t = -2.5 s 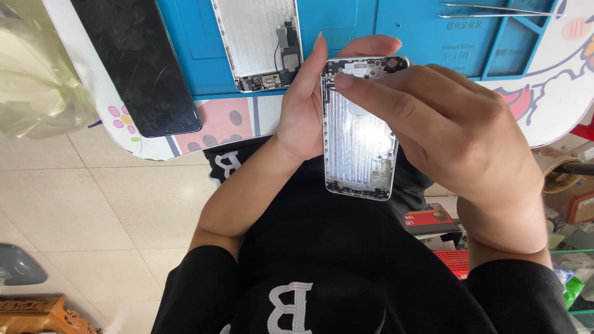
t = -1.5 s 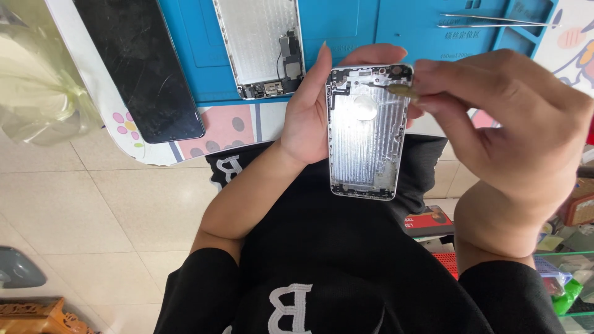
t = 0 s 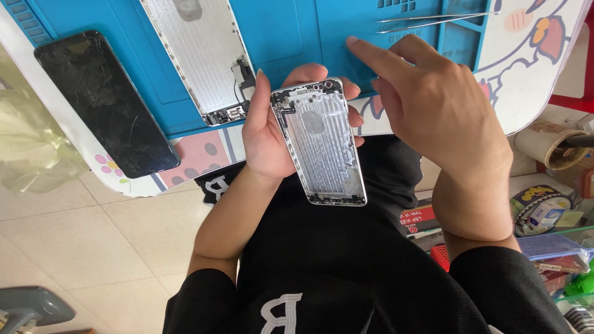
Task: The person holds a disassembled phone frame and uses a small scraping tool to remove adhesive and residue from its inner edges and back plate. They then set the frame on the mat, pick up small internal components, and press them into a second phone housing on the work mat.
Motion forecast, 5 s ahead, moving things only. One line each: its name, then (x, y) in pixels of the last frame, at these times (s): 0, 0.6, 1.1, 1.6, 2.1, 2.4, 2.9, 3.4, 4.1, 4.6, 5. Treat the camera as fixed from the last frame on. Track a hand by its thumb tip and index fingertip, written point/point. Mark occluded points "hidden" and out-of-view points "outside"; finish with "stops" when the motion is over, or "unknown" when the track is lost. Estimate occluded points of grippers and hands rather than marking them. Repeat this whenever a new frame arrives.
gold precision screwdriver: hidden (384, 77) (384, 79) (385, 81) (383, 138) (318, 147) (313, 142) (307, 143) (305, 148) stops
left hand: (257, 73)/(318, 77) (259, 73)/(320, 77) (258, 73)/(319, 77) (258, 74)/(318, 76) (254, 74)/(318, 66) (239, 78)/(327, 61) (252, 71)/(337, 68) (252, 70)/(336, 66) (253, 69)/(338, 62) (251, 72)/(336, 66) (251, 72)/(334, 65)
right hand: (381, 80)/(356, 42) (379, 86)/(364, 51) (376, 91)/(353, 44) (378, 89)/(380, 30) (384, 128)/(393, 115) (332, 157)/(323, 141) (347, 166)/(308, 136) (342, 165)/(306, 138) (336, 168)/(299, 147) (324, 165)/(301, 151) (319, 164)/(297, 149)

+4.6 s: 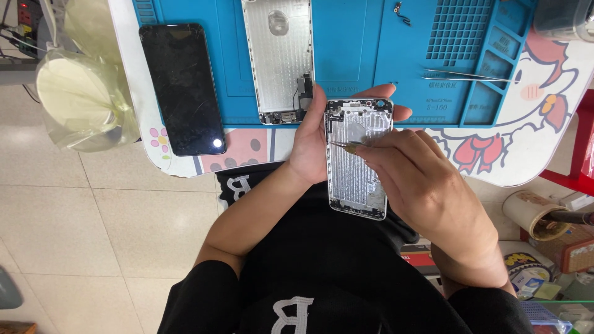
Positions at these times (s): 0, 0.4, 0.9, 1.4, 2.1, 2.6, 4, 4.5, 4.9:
right hand: (370, 167)/(357, 150) (366, 166)/(354, 148) (367, 163)/(359, 148) (366, 163)/(356, 145) (359, 163)/(341, 140) (367, 161)/(339, 141) (366, 153)/(365, 128) (368, 153)/(365, 129) (366, 156)/(352, 126)

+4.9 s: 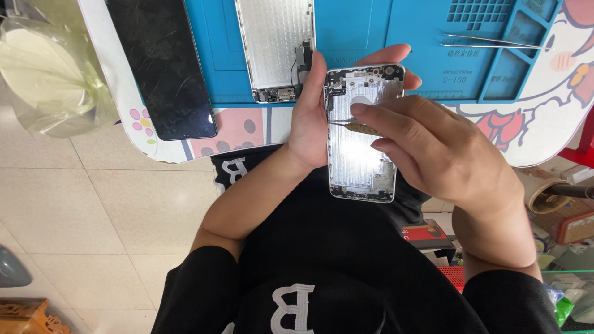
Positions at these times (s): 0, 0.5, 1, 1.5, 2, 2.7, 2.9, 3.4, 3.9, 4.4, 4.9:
silver phone back housing: (363, 135) (363, 134) (362, 134) (362, 133) (364, 132) (366, 133) (367, 133) (366, 134) (353, 143) (364, 129) (371, 128)
gold precision screwdriver: (367, 130) (363, 129) (359, 131) (358, 131) (367, 129) (371, 125) (375, 127) (390, 129) (452, 123) (489, 129) (433, 126)
left hand: (311, 50)/(395, 61) (311, 51)/(395, 60) (311, 52)/(397, 58) (309, 52)/(397, 57) (311, 52)/(399, 56) (314, 52)/(396, 64) (313, 51)/(395, 64) (314, 55)/(397, 62) (308, 64)/(381, 59) (314, 61)/(376, 27) (305, 74)/(363, 33)
right hand: (375, 142)/(362, 108) (364, 138)/(374, 118) (371, 141)/(361, 120) (366, 140)/(357, 114) (367, 143)/(360, 102) (366, 136)/(368, 93) (370, 139)/(374, 99) (383, 138)/(398, 103) (460, 122)/(481, 110) (503, 128)/(500, 126) (449, 130)/(450, 131)

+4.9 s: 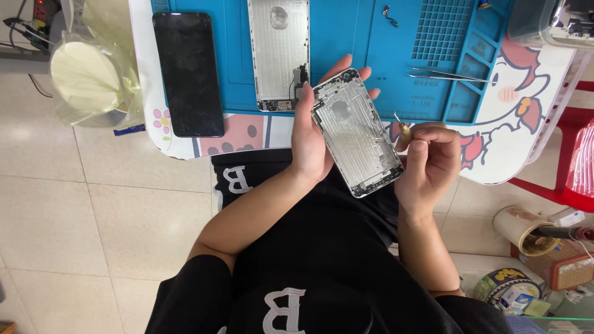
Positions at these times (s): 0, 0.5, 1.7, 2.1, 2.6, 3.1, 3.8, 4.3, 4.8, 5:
silver phone back housing: (356, 133) (380, 104) (344, 90) (345, 89) stops
gold precision screwdriver: (407, 134) (396, 131) (345, 117) (358, 114) (405, 101) (400, 108) (426, 97) (424, 97) stops
left hand: (305, 84)/(350, 60) (345, 125)/(355, 93) (329, 154)/(304, 100) (329, 153)/(304, 100) (322, 152)/(311, 106) (367, 104)/(387, 90) (397, 88)/(395, 75) (399, 82)/(399, 64) (283, 83)/(286, 73) (311, 81)/(304, 72)
right hand: (418, 137)/(420, 138) (406, 136)/(411, 137) (353, 121)/(358, 119) (366, 119)/(372, 118) (409, 103)/(418, 102) (403, 112)/(412, 109) (426, 101)/(437, 102) stops

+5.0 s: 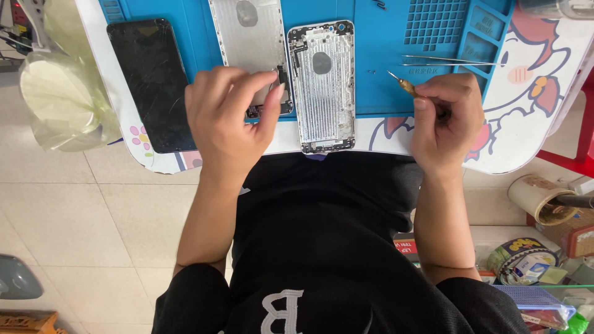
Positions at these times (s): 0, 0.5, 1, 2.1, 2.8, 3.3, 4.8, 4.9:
gold precision screwdriver: (411, 89) (405, 90) (408, 89) (418, 89) (426, 99) stops
left hand: (282, 86)/(272, 79) (316, 76)/(300, 80) (324, 137)/(313, 122) (358, 304)/(336, 331) (320, 215)/(335, 192) (295, 95)/(214, 51) (282, 117)/(265, 80) (283, 117)/(266, 79)
right hand: (422, 91)/(426, 94) (415, 91)/(419, 95) (420, 91)/(423, 93) (429, 99)/(430, 100) (433, 114)/(437, 108) (376, 137)/(379, 131) (306, 71)/(303, 58) (308, 70)/(306, 63)

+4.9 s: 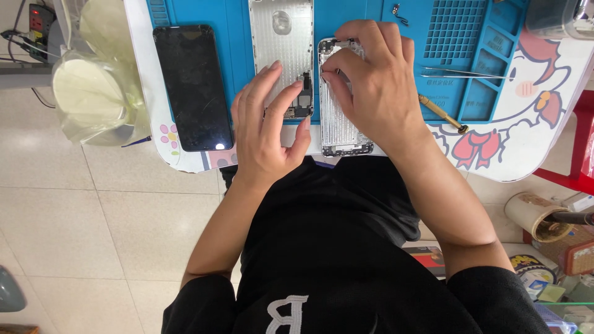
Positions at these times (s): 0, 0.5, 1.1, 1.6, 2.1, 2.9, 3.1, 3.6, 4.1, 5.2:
tiny metal phone component: hidden hidden (348, 114) (352, 146) (355, 178) (354, 183) (350, 182) (351, 175) (345, 170) (297, 187)
left hand: (307, 120)/(296, 84) (307, 120)/(297, 85) (348, 135)/(337, 115) (377, 166)/(374, 156) (354, 178)/(349, 167) (354, 184)/(350, 175) (349, 180)/(346, 174) (353, 175)/(347, 166) (345, 171)/(338, 165) (251, 186)/(230, 164)
right hand: (332, 79)/(332, 72) (330, 79)/(335, 78) (359, 125)/(358, 123) (380, 164)/(369, 163) (362, 188)/(355, 172) (358, 180)/(353, 179) (353, 181)/(351, 177) (354, 173)/(352, 168) (349, 169)/(353, 162) (303, 186)/(301, 181)

